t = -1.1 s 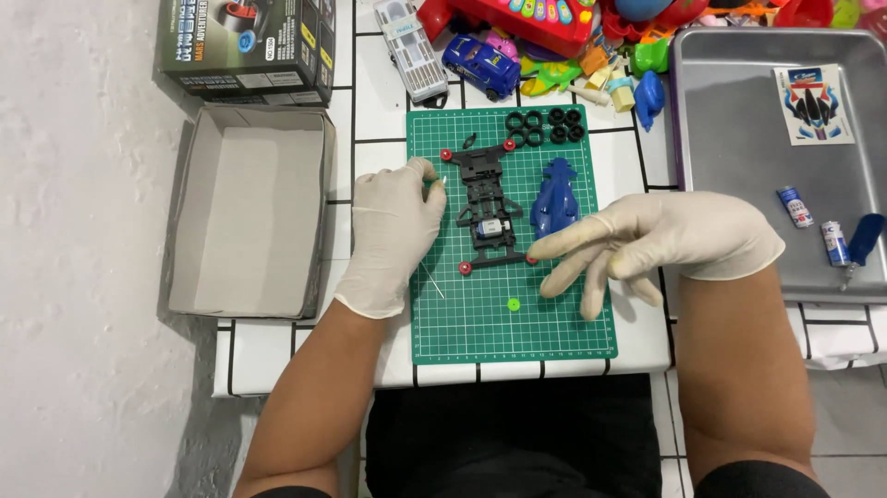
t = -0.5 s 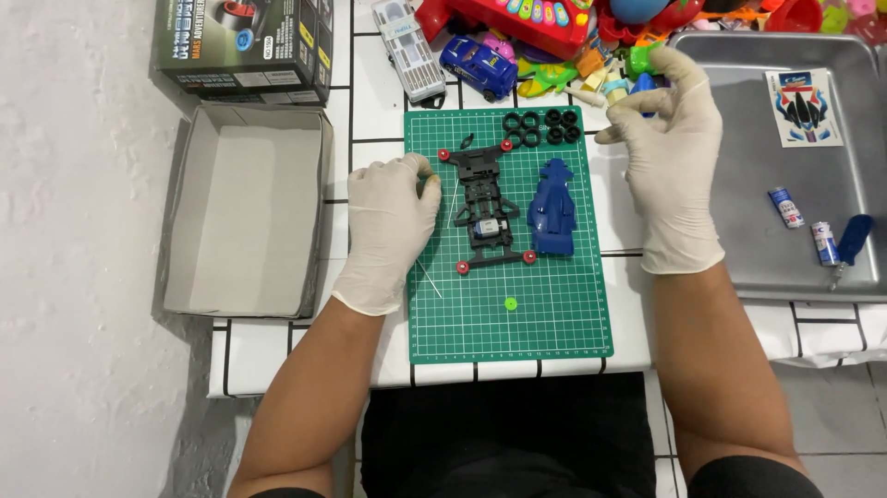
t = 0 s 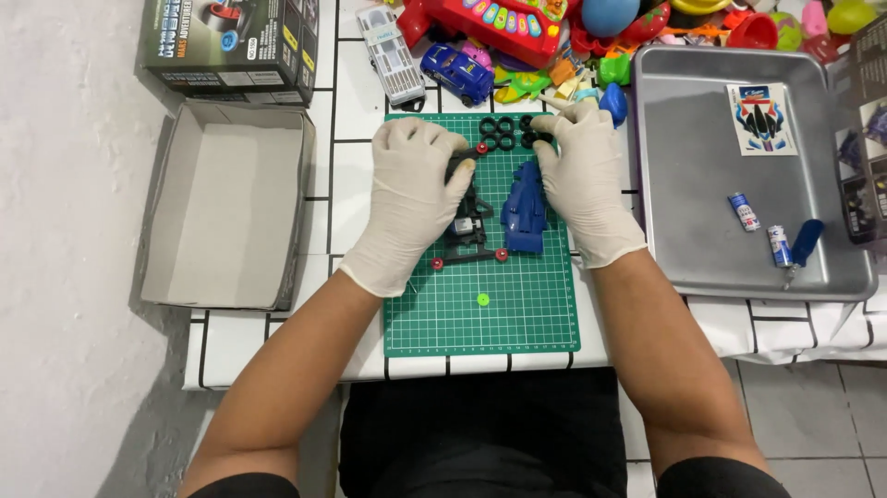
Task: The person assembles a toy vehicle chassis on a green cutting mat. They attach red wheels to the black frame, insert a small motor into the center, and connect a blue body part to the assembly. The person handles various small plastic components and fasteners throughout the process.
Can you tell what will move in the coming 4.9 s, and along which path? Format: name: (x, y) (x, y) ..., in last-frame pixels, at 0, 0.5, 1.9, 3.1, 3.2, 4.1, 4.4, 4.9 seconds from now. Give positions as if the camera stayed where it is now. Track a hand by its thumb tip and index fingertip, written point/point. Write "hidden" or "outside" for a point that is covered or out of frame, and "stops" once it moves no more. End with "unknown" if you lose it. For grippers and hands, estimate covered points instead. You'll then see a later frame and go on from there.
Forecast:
black rubber tire: (506, 142) hidden (487, 150) (492, 153) stops
black plastic wheel hub: (528, 140) (534, 138) (498, 147) (500, 152) (501, 152) (497, 155) stops
left hand: (471, 162)/(465, 151) (509, 131)/(507, 132) (485, 150)/(491, 125) (489, 157)/(491, 129) (489, 156)/(492, 128) (489, 154)/(493, 134) (488, 150)/(494, 131) (488, 150)/(487, 136)
right hand: (539, 143)/(535, 126) (534, 146)/(534, 133) (497, 155)/(503, 127) (491, 160)/(505, 131) (491, 160)/(504, 133) (493, 162)/(501, 149) (493, 159)/(500, 144) (482, 162)/(491, 131)

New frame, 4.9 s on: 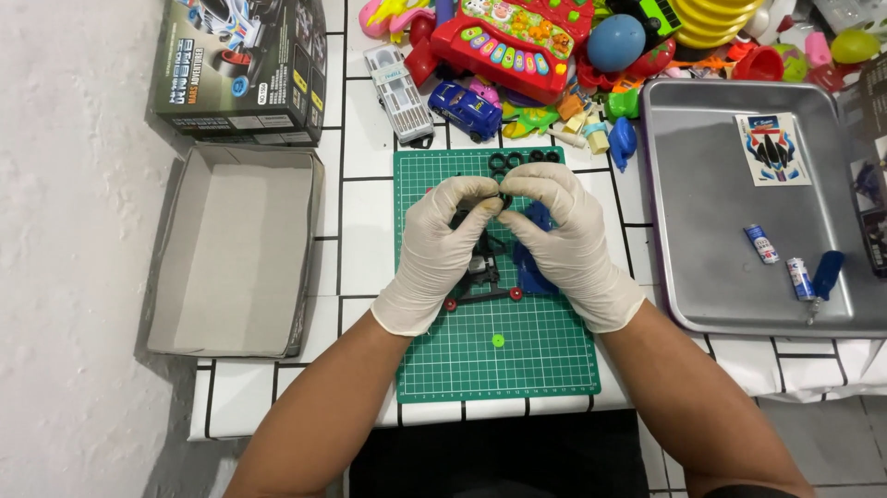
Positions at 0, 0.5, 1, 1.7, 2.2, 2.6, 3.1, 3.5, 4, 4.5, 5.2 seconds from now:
black rubber tire: (503, 201) (530, 183) (520, 190) (520, 190) (520, 190) (520, 190) hidden hidden hidden hidden hidden
black rubber tire: (498, 178) (498, 178) (498, 178) hidden hidden (483, 164) (489, 186) (493, 188) (498, 190) (503, 188) (508, 191)
black plastic wheel hub: (504, 201) (530, 183) (520, 190) (520, 190) (520, 190) (520, 190) hidden hidden hidden hidden hidden
black plastic wheel hub: hidden hidden (554, 175) hidden hidden (543, 170) (513, 191) stops
left hand: (499, 196)/(497, 182) (484, 184)/(481, 171) (492, 193)/(493, 183) (502, 195)/(503, 182) (506, 187)/(508, 179) (485, 173)/(494, 142) (494, 193)/(500, 164) (497, 195)/(506, 169) (503, 201)/(503, 170) (502, 201)/(499, 164) (501, 198)/(503, 172)
right hand: (492, 207)/(502, 177) (531, 189)/(532, 173) (572, 171)/(554, 166) (557, 185)/(557, 176) (556, 182)/(558, 172) (543, 176)/(540, 149) (505, 199)/(516, 173) (505, 200)/(516, 178) (504, 199)/(511, 176) (510, 196)/(519, 154) (501, 199)/(512, 172)

